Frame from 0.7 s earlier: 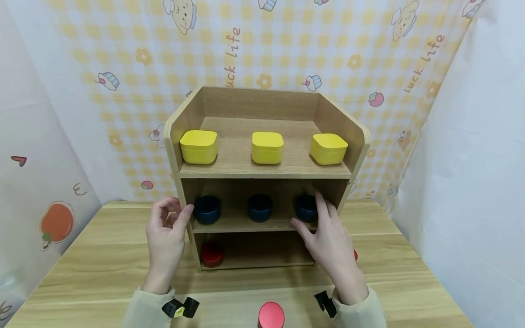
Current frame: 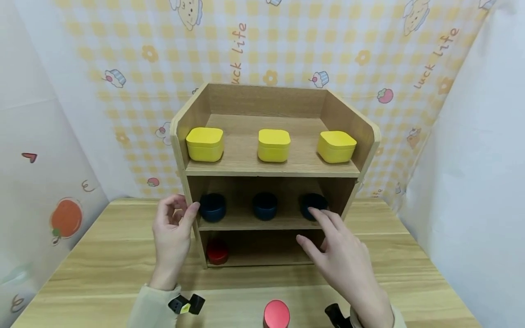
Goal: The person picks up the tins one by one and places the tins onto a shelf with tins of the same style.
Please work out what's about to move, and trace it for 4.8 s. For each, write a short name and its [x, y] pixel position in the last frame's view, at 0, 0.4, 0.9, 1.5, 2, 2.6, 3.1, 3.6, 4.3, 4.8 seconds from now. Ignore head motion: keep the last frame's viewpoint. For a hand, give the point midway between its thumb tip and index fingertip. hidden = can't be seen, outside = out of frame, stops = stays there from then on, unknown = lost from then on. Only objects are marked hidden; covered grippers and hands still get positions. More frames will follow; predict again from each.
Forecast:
right hand: [301, 225] [285, 241] [279, 262] [272, 274] [267, 291] [265, 298] [266, 300] [271, 308] [272, 320] [271, 318]

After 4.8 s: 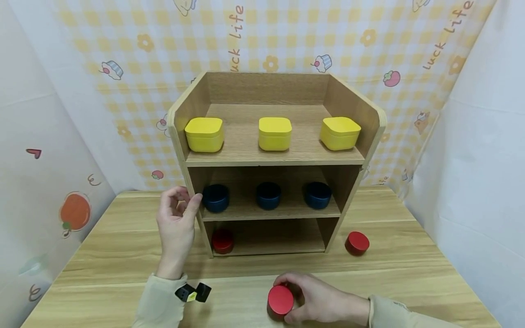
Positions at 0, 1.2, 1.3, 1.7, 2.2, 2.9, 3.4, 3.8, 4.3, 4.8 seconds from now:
round red tin: [281, 302] [277, 281] [276, 280] [273, 265] [271, 252] [270, 241] [267, 239] stops
right hand: [276, 306] [272, 286] [271, 284] [269, 270] [267, 256] [265, 244] [263, 240] [263, 239] [263, 235] [273, 236]

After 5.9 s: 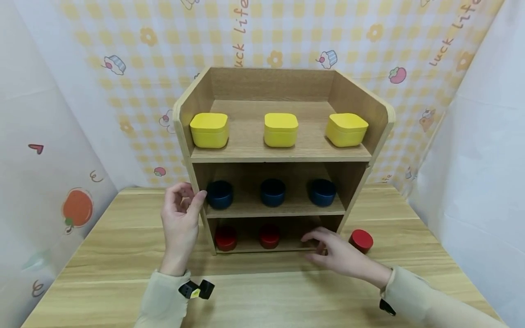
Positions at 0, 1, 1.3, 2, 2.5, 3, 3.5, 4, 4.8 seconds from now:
round red tin: [361, 241] [361, 241] [361, 241] [361, 241] [360, 241] [358, 242] [343, 252] [321, 254] [312, 237]
right hand: [302, 251] [353, 238] [357, 235] [355, 234] [357, 241] [352, 244] [336, 255] [317, 256] [306, 237]

